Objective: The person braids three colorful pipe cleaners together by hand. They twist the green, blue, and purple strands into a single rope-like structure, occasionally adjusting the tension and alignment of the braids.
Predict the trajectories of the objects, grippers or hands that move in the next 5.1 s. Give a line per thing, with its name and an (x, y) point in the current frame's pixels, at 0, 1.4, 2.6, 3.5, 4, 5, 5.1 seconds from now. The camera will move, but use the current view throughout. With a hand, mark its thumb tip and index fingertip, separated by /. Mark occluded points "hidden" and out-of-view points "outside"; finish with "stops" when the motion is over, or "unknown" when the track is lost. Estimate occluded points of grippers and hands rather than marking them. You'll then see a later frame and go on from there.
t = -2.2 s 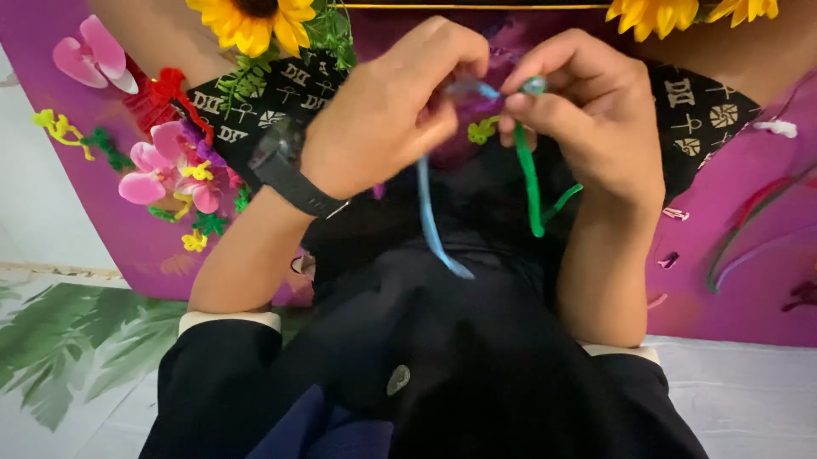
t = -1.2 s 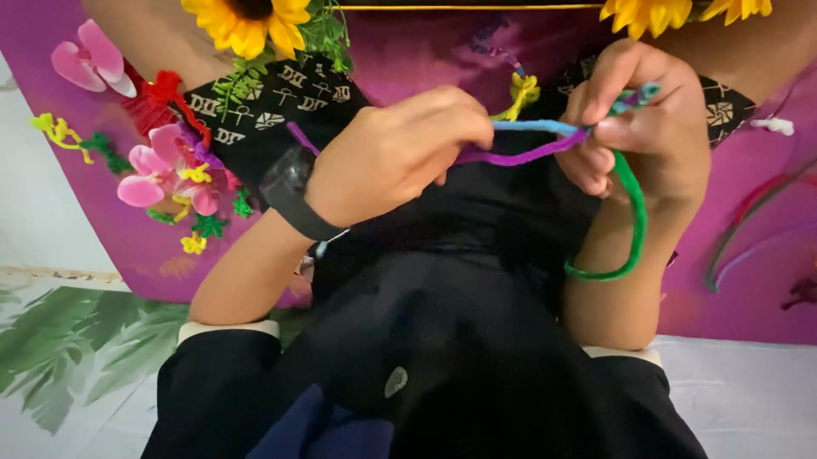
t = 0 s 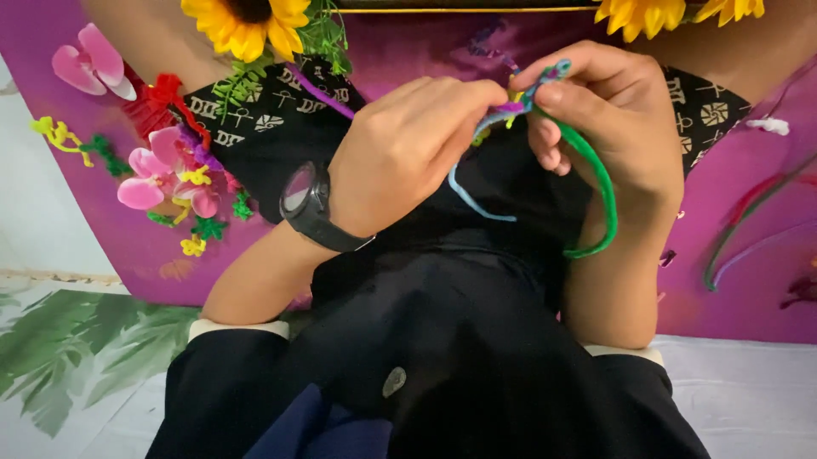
green, blue and purple pipe cleaner braid: (523, 106) (516, 105) (506, 111) (528, 107) (516, 120) (488, 81) (485, 77)
left hand: (477, 122)/(500, 93) (490, 127)/(497, 105) (484, 121)/(496, 101) (482, 125)/(498, 119) (498, 154)/(484, 126) (472, 91)/(470, 85) (470, 86)/(467, 78)
right hand: (545, 89)/(529, 77) (548, 106)/(578, 60) (498, 122)/(492, 122) (549, 85)/(555, 78) (532, 103)/(535, 94) (486, 128)/(484, 143) (484, 124)/(487, 142)

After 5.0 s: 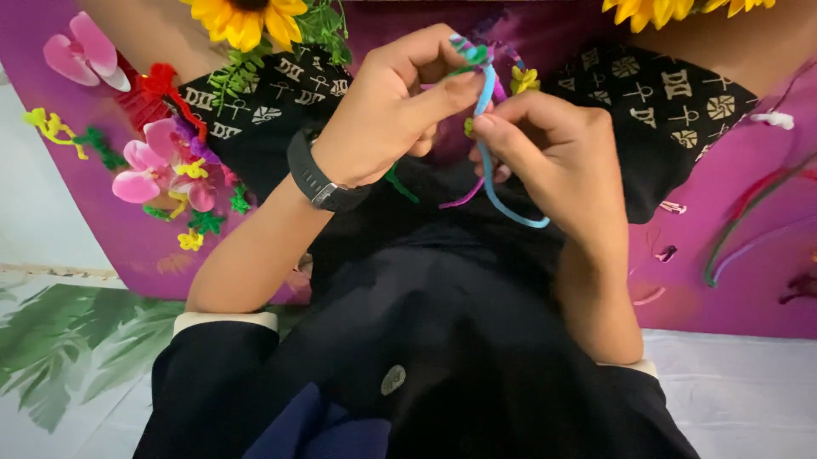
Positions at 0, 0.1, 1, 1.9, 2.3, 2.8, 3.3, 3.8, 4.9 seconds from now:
green, blue and purple pipe cleaner braid: (488, 74) (485, 70) (495, 66) (507, 91) (530, 100) (520, 133) (510, 103) (489, 69) (486, 74)
left hand: (471, 84)/(469, 78) (469, 79)/(466, 71) (473, 93)/(480, 65) (477, 115)/(486, 91) (466, 117)/(485, 139) (487, 149)/(504, 143) (496, 129)/(497, 110) (479, 88)/(467, 84) (469, 81)/(461, 81)
right hand: (485, 123)/(483, 138) (484, 119)/(486, 137) (549, 60)/(543, 54) (530, 85)/(526, 84) (563, 95)/(556, 92) (543, 129)/(539, 123) (532, 102)/(544, 115) (487, 143)/(474, 144) (515, 92)/(551, 62)

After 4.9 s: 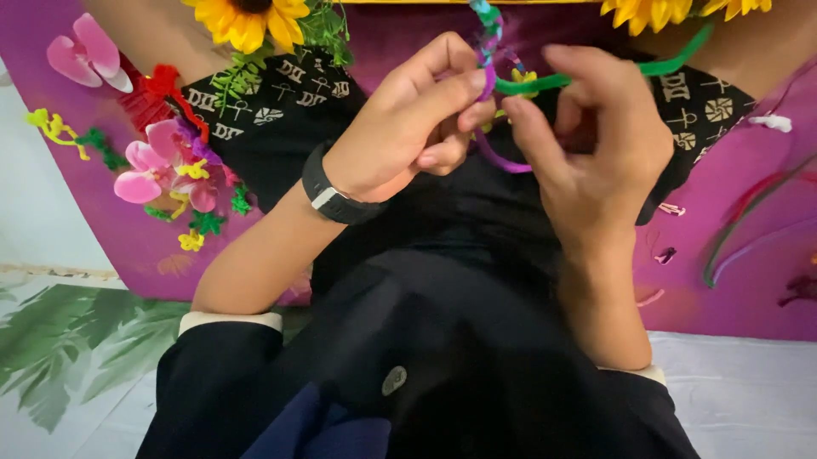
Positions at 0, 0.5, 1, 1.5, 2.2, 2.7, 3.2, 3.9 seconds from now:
green, blue and purple pipe cleaner braid: (490, 77) (511, 92) (514, 94) (513, 92) (513, 105) (499, 75) (491, 69) (509, 98)
left hand: (473, 83)/(465, 83) (483, 113)/(487, 110) (485, 114)/(489, 111) (484, 115)/(484, 111) (496, 135)/(501, 118) (483, 90)/(477, 83) (473, 76)/(470, 68) (485, 110)/(489, 96)
right hand: (519, 94)/(555, 65) (533, 102)/(541, 91) (519, 107)/(530, 87) (524, 92)/(539, 74) (520, 112)/(536, 100) (510, 119)/(503, 123) (494, 103)/(514, 120) (553, 78)/(557, 69)

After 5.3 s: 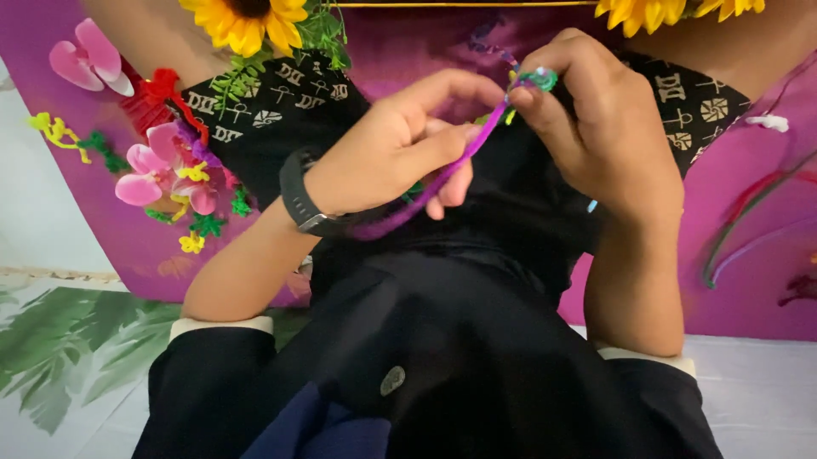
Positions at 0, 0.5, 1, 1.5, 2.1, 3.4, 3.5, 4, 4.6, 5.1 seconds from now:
green, blue and purple pipe cleaner braid: (508, 98) (498, 128) (498, 103) (487, 73) (478, 72) (516, 109) (514, 113) (508, 89) (503, 70) (492, 70)
left hand: (465, 135)/(496, 100) (483, 146)/(492, 142) (478, 137)/(482, 121) (472, 91)/(466, 86) (466, 76)/(460, 71) (488, 121)/(500, 130) (492, 133)/(496, 125) (490, 103)/(484, 97) (472, 67)/(475, 64) (472, 65)/(473, 65)
right hand: (516, 95)/(526, 80) (502, 124)/(507, 112) (496, 113)/(513, 105) (500, 125)/(504, 114) (482, 112)/(506, 74) (525, 91)/(533, 80) (517, 99)/(529, 90) (515, 92)/(525, 81) (518, 97)/(530, 97) (497, 116)/(511, 87)

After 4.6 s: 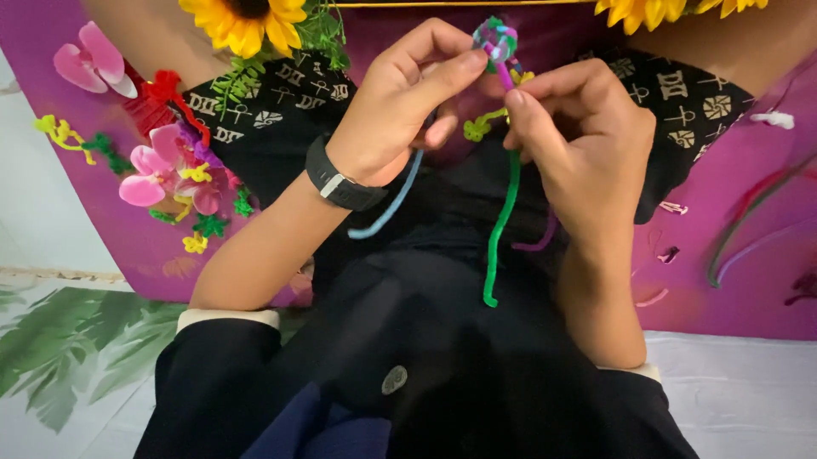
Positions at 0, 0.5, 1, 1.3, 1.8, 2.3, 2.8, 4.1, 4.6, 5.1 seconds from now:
green, blue and purple pipe cleaner braid: (500, 70) (489, 70) (498, 53) (479, 39) (503, 81) (507, 80) (503, 88) (499, 91) (494, 78) (499, 84)
left hand: (469, 67)/(473, 64) (469, 65)/(471, 65) (467, 53)/(473, 44) (440, 38)/(449, 24) (483, 83)/(485, 76) (483, 93)/(485, 79) (472, 98)/(481, 84) (480, 109)/(478, 100) (477, 95)/(479, 86) (476, 99)/(484, 86)
right hand: (516, 96)/(528, 96) (496, 116)/(509, 87) (531, 59)/(529, 41) (547, 61)/(529, 37) (494, 93)/(501, 49) (512, 70)/(519, 69) (505, 101)/(507, 81) (506, 91)/(506, 86) (490, 123)/(515, 47) (481, 118)/(497, 120)

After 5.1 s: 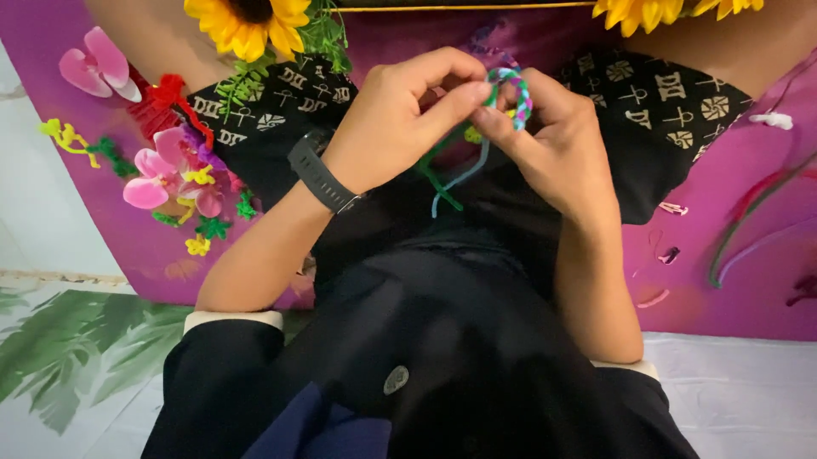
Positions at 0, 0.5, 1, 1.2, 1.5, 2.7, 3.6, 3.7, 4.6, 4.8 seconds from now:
green, blue and purple pipe cleaner braid: (498, 84) (496, 104) (497, 101) (502, 104) (507, 93) (511, 155) (515, 162) (512, 155) (497, 64) (484, 69)
left hand: (476, 99)/(483, 86) (484, 132)/(494, 97) (475, 114)/(492, 88) (480, 114)/(489, 71) (488, 107)/(496, 68) (499, 173)/(491, 155) (498, 179)/(512, 159) (502, 174)/(512, 157) (473, 71)/(466, 73) (465, 66)/(457, 70)
right hand: (480, 118)/(496, 120) (495, 146)/(499, 133) (504, 139)/(510, 103) (525, 119)/(524, 99) (524, 114)/(528, 77) (512, 157)/(520, 142) (520, 168)/(521, 150) (517, 160)/(521, 139) (518, 97)/(527, 95) (479, 118)/(488, 110)

